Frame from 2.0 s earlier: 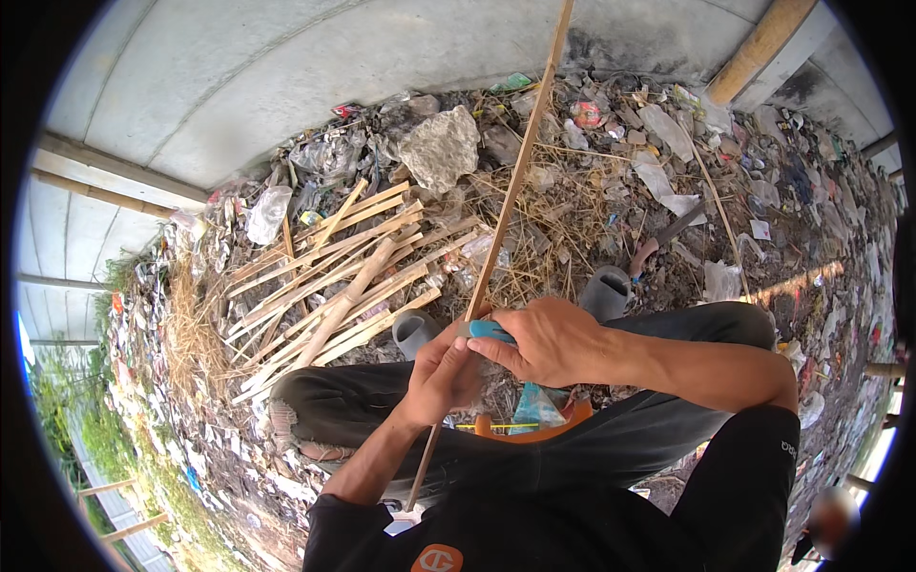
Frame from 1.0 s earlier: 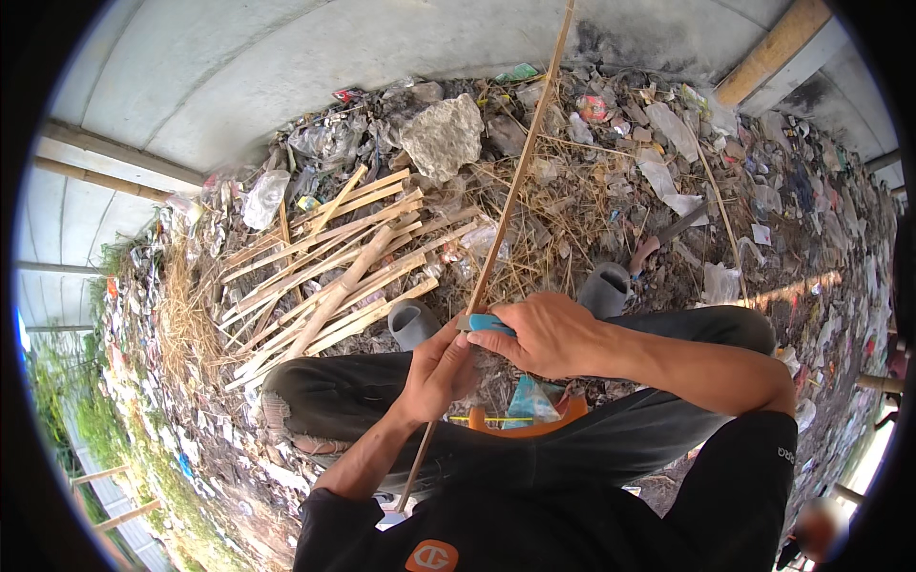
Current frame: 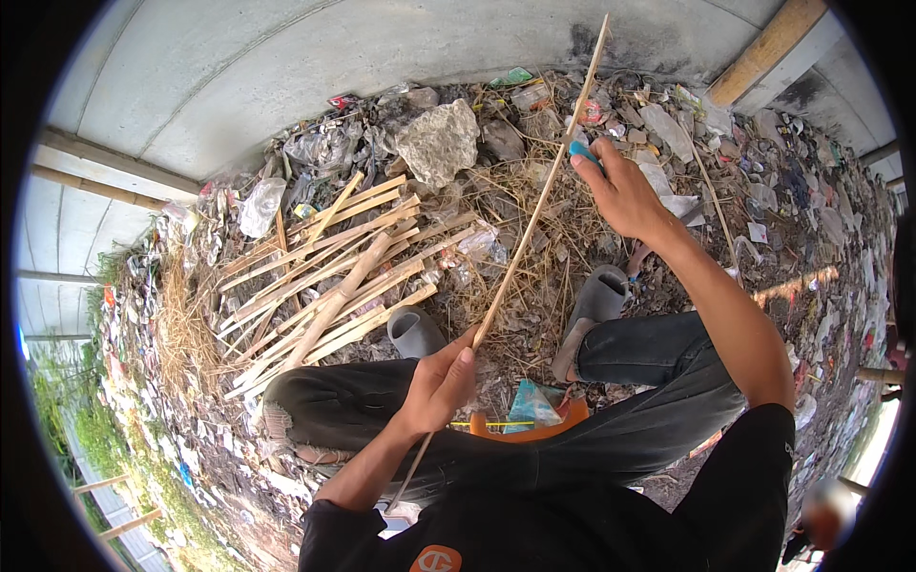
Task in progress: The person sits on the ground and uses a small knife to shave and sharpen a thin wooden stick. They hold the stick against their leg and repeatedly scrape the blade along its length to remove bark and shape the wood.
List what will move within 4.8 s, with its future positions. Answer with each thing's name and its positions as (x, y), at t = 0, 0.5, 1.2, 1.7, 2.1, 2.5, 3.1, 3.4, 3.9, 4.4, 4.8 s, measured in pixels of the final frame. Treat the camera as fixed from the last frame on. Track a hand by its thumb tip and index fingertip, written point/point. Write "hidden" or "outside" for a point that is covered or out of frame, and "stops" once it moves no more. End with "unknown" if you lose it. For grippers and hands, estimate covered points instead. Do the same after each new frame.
long thin wooden stick: (512, 266) (485, 263) (470, 268) (503, 269) (511, 273) (508, 281) (510, 289) (510, 288) (516, 289) (532, 287) (490, 254)
blue utility knife: (580, 150) (496, 321) (485, 308) (581, 139) (597, 131) (592, 147) (597, 150) (627, 140) (610, 154) (645, 124) (536, 223)
left hand: (470, 355)/(479, 325) (466, 343)/(468, 309) (458, 330)/(458, 300) (470, 349)/(475, 316) (470, 361)/(470, 330) (470, 364)/(472, 336) (473, 363)/(473, 338) (472, 363)/(475, 338) (478, 368)/(478, 338) (481, 373)/(478, 338) (465, 351)/(462, 314)
right hand: (575, 159)/(590, 168) (490, 338)/(520, 329) (480, 323)/(508, 310) (573, 145)/(587, 158) (586, 136)/(602, 142) (581, 157)/(597, 168) (592, 158)/(608, 157) (602, 154)/(612, 126) (591, 156)/(597, 144) (617, 111)/(613, 123) (523, 236)/(550, 243)

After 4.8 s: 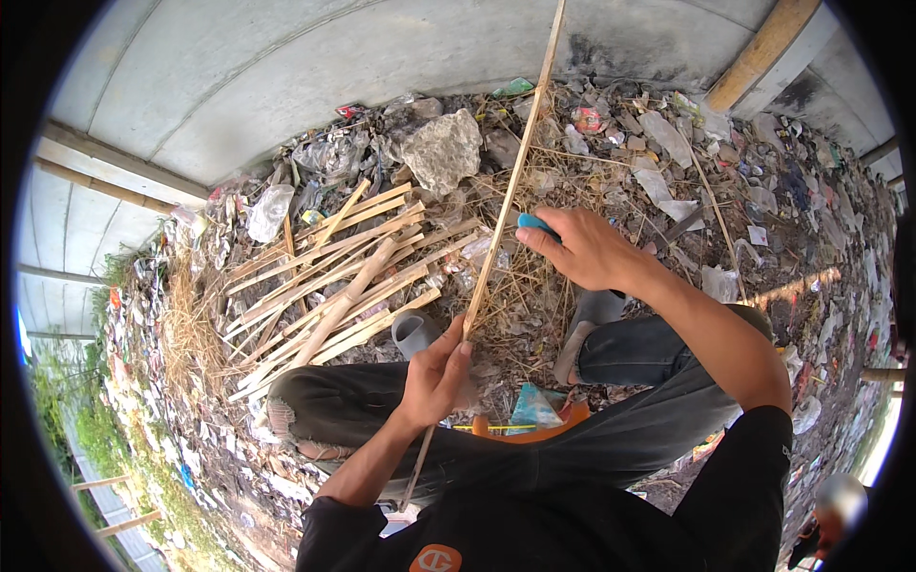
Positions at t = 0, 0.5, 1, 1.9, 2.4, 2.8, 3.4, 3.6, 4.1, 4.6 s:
long thin wooden stick: (491, 255) (475, 264) (481, 255) (511, 255) (520, 253) (493, 269) (497, 293) (503, 266) (500, 263) (501, 276)
blue utility knife: (534, 223) (492, 281) (562, 180) (578, 168) (588, 160) (527, 250) (568, 163) (595, 146) (520, 271) (549, 205)
left hand: (466, 347)/(463, 312) (466, 341)/(456, 308) (465, 344)/(457, 309) (466, 371)/(466, 335) (477, 362)/(477, 328) (479, 341)/(474, 302) (468, 371)/(462, 339) (477, 353)/(474, 320) (480, 349)/(469, 314) (474, 355)/(469, 319)
right hand: (521, 235)/(548, 243) (487, 285)/(517, 285) (553, 189)/(578, 207) (646, 101)/(653, 132) (550, 174)/(559, 183) (494, 282)/(515, 267) (557, 165)/(579, 197) (584, 150)/(602, 175) (505, 284)/(534, 284) (536, 210)/(561, 226)

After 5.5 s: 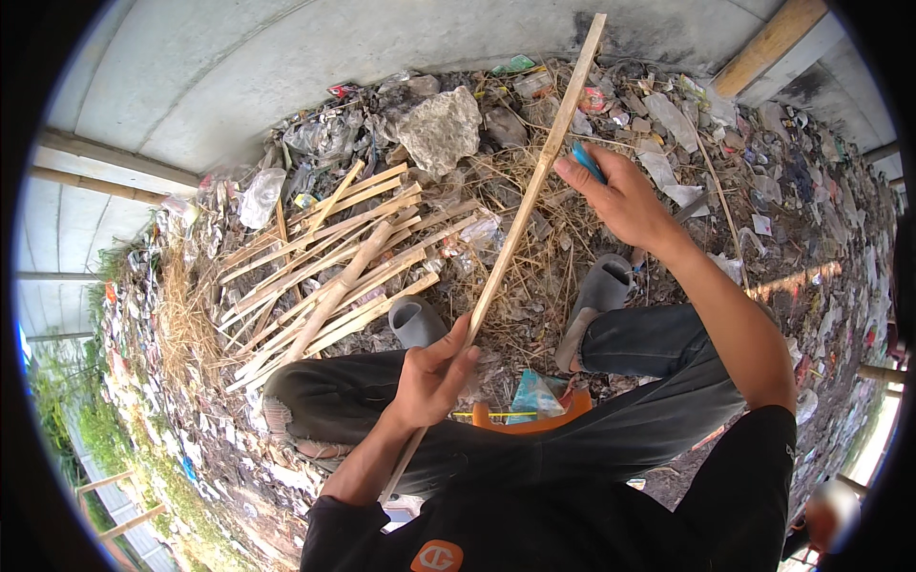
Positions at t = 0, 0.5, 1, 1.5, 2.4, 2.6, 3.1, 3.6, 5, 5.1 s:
long thin wooden stick: (504, 257) (486, 254) (488, 262) (541, 265) (500, 263) (500, 262) (503, 260) (507, 261) (512, 260) (515, 260)
blue utility knife: (587, 162) (521, 267) (536, 255) (620, 163) (507, 280) (487, 331) (491, 321) (543, 195) (536, 250) (537, 251)
left hand: (472, 356)/(468, 320) (467, 349)/(466, 309) (457, 339)/(481, 309) (492, 362)/(516, 334) (481, 347)/(490, 316) (477, 342)/(484, 308) (481, 342)/(488, 311) (479, 351)/(487, 320) stops
right hand: (558, 165)/(580, 192) (509, 286)/(533, 281) (497, 271)/(507, 267) (585, 140)/(590, 160) (499, 295)/(525, 296) (481, 338)/(494, 326) (486, 319)/(509, 320) (532, 206)/(552, 226) (503, 273)/(517, 262) (504, 272)/(517, 265)

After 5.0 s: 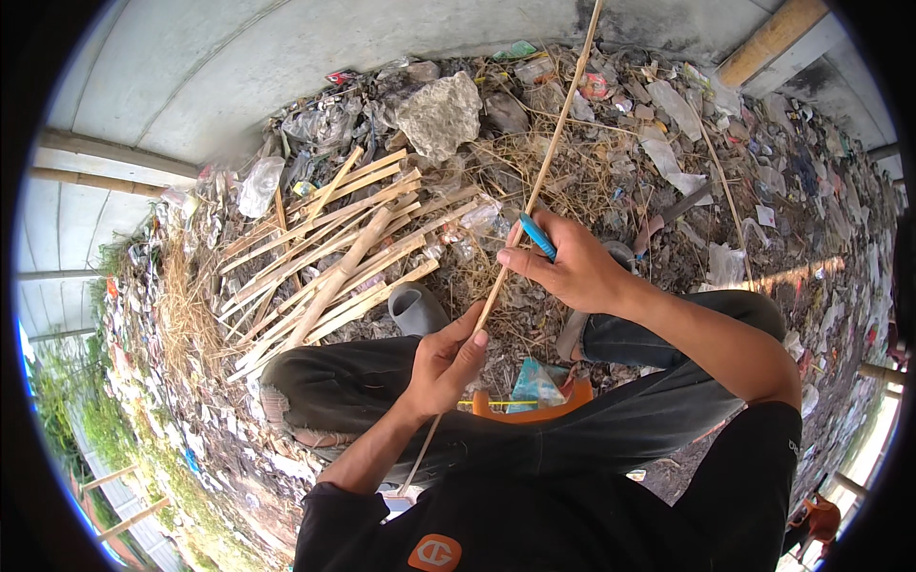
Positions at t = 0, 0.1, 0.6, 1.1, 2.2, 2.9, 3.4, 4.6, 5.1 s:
long thin wooden stick: (512, 246) (515, 246) (496, 246) (475, 248) (471, 243) (554, 300) (574, 352) (568, 364) (575, 331)
blue utility knife: (537, 236) (538, 236) (492, 320) (487, 284) (474, 293) (715, 160) (700, 279) (735, 268) (777, 264)
left hand: (484, 339)/(487, 302) (483, 340)/(486, 303) (476, 331)/(473, 292) (468, 304)/(469, 269) (460, 319)/(460, 273) (470, 430)/(476, 383) (476, 460)/(489, 426) (447, 440)/(454, 411) (454, 444)/(457, 417)
right hand: (503, 259)/(517, 248) (504, 258)/(517, 251) (483, 333)/(516, 325) (479, 292)/(513, 281) (471, 313)/(484, 282) (697, 175)/(707, 167) (677, 296)/(698, 279) (754, 220)/(742, 224) (806, 213)/(788, 209)

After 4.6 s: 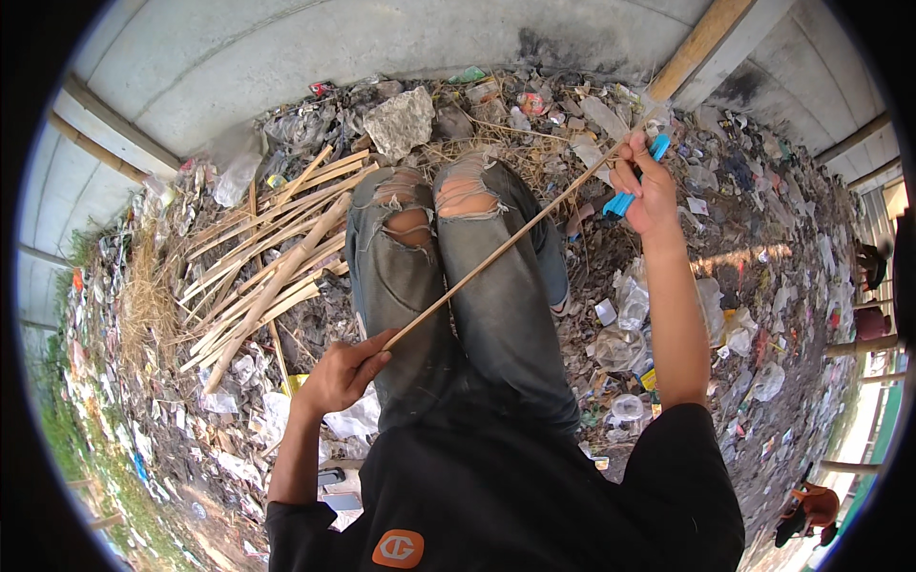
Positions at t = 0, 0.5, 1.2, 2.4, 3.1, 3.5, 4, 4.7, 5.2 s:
long thin wooden stick: (494, 256) (503, 251) (509, 248) (480, 271) (487, 264) (493, 262) (486, 268) (502, 260) (497, 261)
blue utility knife: (635, 179) (697, 211) (577, 215) (588, 221) (594, 176) hidden hidden hidden hidden
left hand: (386, 356)/(394, 330) (393, 367)/(397, 343) (473, 307)/(467, 282) (415, 341)/(408, 331) (416, 329)/(400, 330) (419, 331)/(403, 334) (439, 321)/(420, 325) (468, 301)/(448, 304) (474, 297)/(452, 302)
right hand: (640, 136)/(631, 142) (713, 157)/(700, 164) (556, 178)/(549, 175) (574, 222)/(575, 212) (593, 176)/(597, 199) (591, 183)/(593, 209) (579, 194)/(578, 217) (599, 196)/(597, 221) (578, 196)/(577, 217)

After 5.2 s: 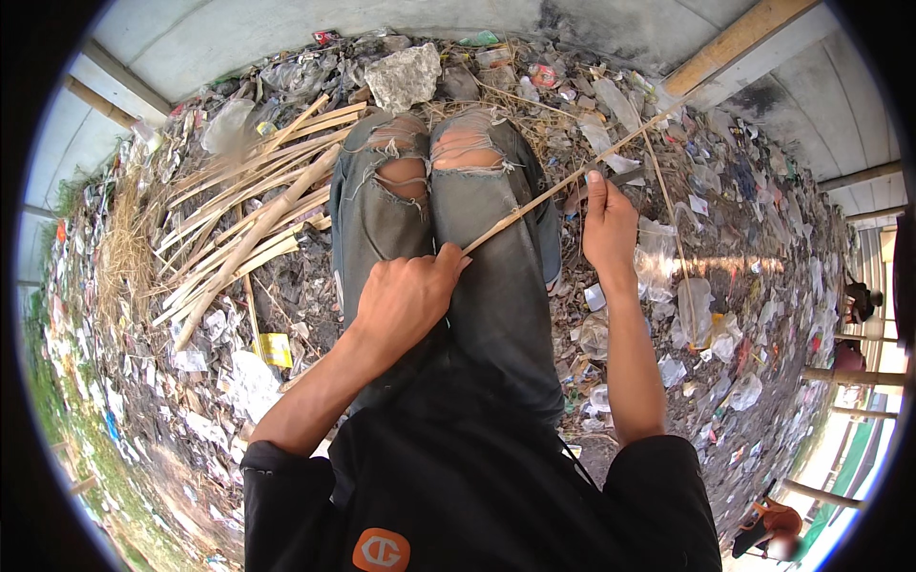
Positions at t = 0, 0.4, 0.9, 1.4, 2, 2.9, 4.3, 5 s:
long thin wooden stick: (495, 229) (477, 245) (482, 241) (486, 237) (484, 242) (498, 231) (506, 222) (510, 218)
blue utility knife: hidden hidden hidden (534, 217) (567, 215) hidden (531, 230) (535, 227)
right hand: (589, 171)/(584, 195) (555, 201)/(554, 226) (531, 218)/(531, 244) (536, 215)/(537, 243) (534, 217)/(545, 240) (530, 215)/(530, 240) (508, 227)/(525, 235) (534, 230)/(551, 250)

